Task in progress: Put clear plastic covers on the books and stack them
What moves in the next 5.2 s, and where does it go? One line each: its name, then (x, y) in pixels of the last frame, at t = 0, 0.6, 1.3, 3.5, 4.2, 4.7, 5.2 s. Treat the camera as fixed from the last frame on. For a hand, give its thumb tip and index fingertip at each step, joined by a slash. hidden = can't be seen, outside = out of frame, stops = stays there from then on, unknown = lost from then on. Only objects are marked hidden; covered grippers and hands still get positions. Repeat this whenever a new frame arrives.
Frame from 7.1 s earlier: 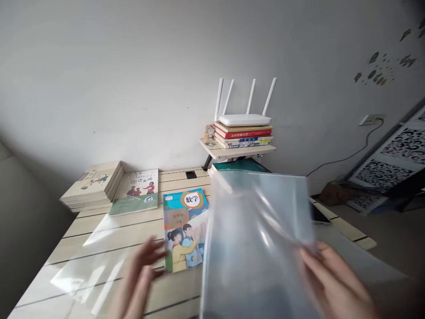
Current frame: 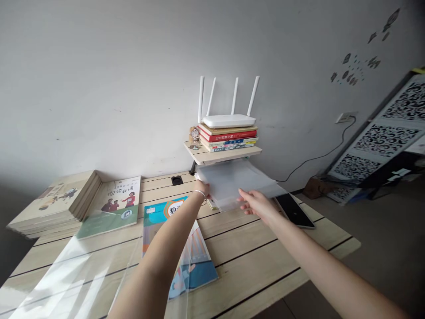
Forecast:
blue math textbook: (179, 244) (179, 244) (178, 245) (214, 257) (200, 270) (200, 270) (199, 260)
clear plastic book cover: (90, 279) (90, 279) outside outside outside outside outside
right hand: (236, 192)/(241, 193) (242, 205)/(228, 193) (190, 223)/(192, 225) (228, 212)/(225, 209) (207, 239)/(208, 240) (206, 240)/(212, 240) (209, 230)/(214, 233)

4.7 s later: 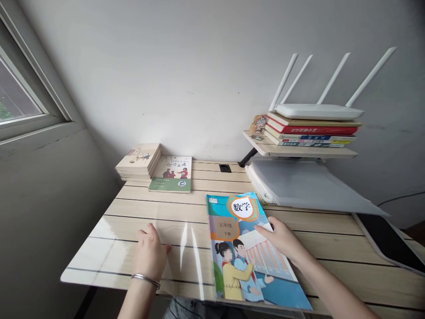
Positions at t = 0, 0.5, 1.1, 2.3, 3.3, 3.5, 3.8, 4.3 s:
blue math textbook: (247, 245) (251, 236) (237, 214) (232, 212) (232, 212) (232, 212) (236, 213) (236, 215)
clear plastic book cover: (183, 253) (186, 245) (191, 224) (187, 224) (196, 219) stops
left hand: (162, 242)/(152, 229) (164, 230)/(172, 228) (158, 211)/(162, 207) (158, 210)/(165, 208) (158, 211)/(163, 210) (159, 210)/(163, 210) (160, 209)/(162, 209) (161, 209)/(164, 203)
right hand: (256, 225)/(261, 228) (264, 216)/(268, 221) (249, 198)/(254, 201) (179, 181)/(181, 179) unknown

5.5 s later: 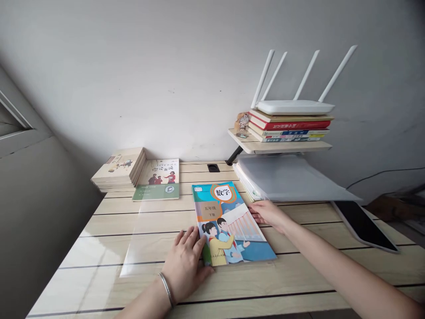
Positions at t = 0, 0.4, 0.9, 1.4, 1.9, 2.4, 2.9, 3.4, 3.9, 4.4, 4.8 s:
blue math textbook: (227, 221) (227, 221) (226, 223) (224, 224) (228, 225) (227, 225) (236, 243) (234, 250) (223, 250) (209, 251) (207, 251)
clear plastic book cover: (183, 230) (181, 231) (177, 233) (175, 234) (177, 232) (181, 235) (182, 240) (182, 224) (204, 201) (200, 209) (199, 206)
left hand: (212, 271)/(207, 237) (208, 267)/(207, 239) (199, 240)/(200, 234) (195, 239)/(199, 236) (201, 243)/(205, 238) (153, 227)/(138, 220) (150, 236)/(136, 230) (156, 193)/(157, 198) (188, 167)/(191, 170) (163, 200)/(167, 197) (161, 212)/(167, 208)
right hand: (247, 207)/(247, 210) (245, 210)/(246, 212) (244, 216)/(240, 216) (242, 213)/(241, 215) (238, 213)/(243, 216) (240, 216)/(245, 216) (252, 232)/(256, 234) (258, 252)/(261, 258) unknown

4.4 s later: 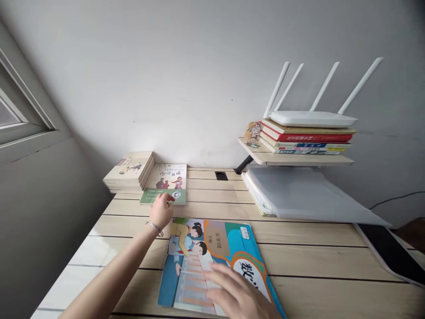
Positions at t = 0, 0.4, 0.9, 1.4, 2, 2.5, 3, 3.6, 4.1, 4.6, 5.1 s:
blue math textbook: (216, 264) (214, 264) (210, 262) (209, 266) (211, 256) (215, 254) (213, 254) (212, 251) (208, 251) (206, 247) (207, 252)
clear plastic book cover: (206, 217) (205, 214) (205, 214) (208, 192) (208, 192) (208, 192) (210, 193) (213, 189) (210, 192) (211, 186) (211, 192)
left hand: (169, 204)/(173, 202) (167, 217)/(173, 214) (169, 217)/(176, 216) (175, 210)/(178, 216) (171, 206)/(168, 214) (170, 198)/(167, 195) (188, 187)/(182, 185) (180, 193)/(179, 191) (181, 198)/(183, 189) (190, 203)/(188, 199) (180, 195)/(182, 186)
right hand: outside/(200, 296) outside/(195, 291) (216, 278)/(217, 295) (214, 217)/(217, 226) (251, 197)/(251, 194) (240, 204)/(241, 211) (223, 214)/(210, 214) (205, 204)/(207, 208) (207, 204)/(210, 211) (208, 195)/(209, 202) (204, 206)/(209, 215)

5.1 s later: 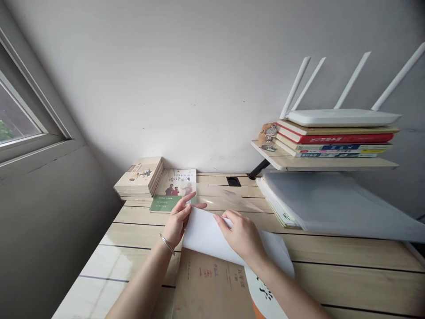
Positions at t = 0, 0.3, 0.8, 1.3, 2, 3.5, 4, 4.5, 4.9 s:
blue math textbook: (224, 270) (225, 272) (225, 270) (231, 263) (234, 263) stops
left hand: (192, 204)/(194, 193) (198, 213)/(197, 194) (204, 217)/(203, 200) (198, 208)/(197, 196) (197, 208)/(194, 195) (192, 211)/(188, 212) stops
right hand: (218, 216)/(225, 226) (221, 214)/(225, 225) (222, 214)/(226, 225) (238, 208)/(245, 209) (260, 208)/(265, 214) (266, 206)/(273, 204) (267, 205)/(270, 212) (268, 207)/(270, 215) (267, 208)/(273, 213)

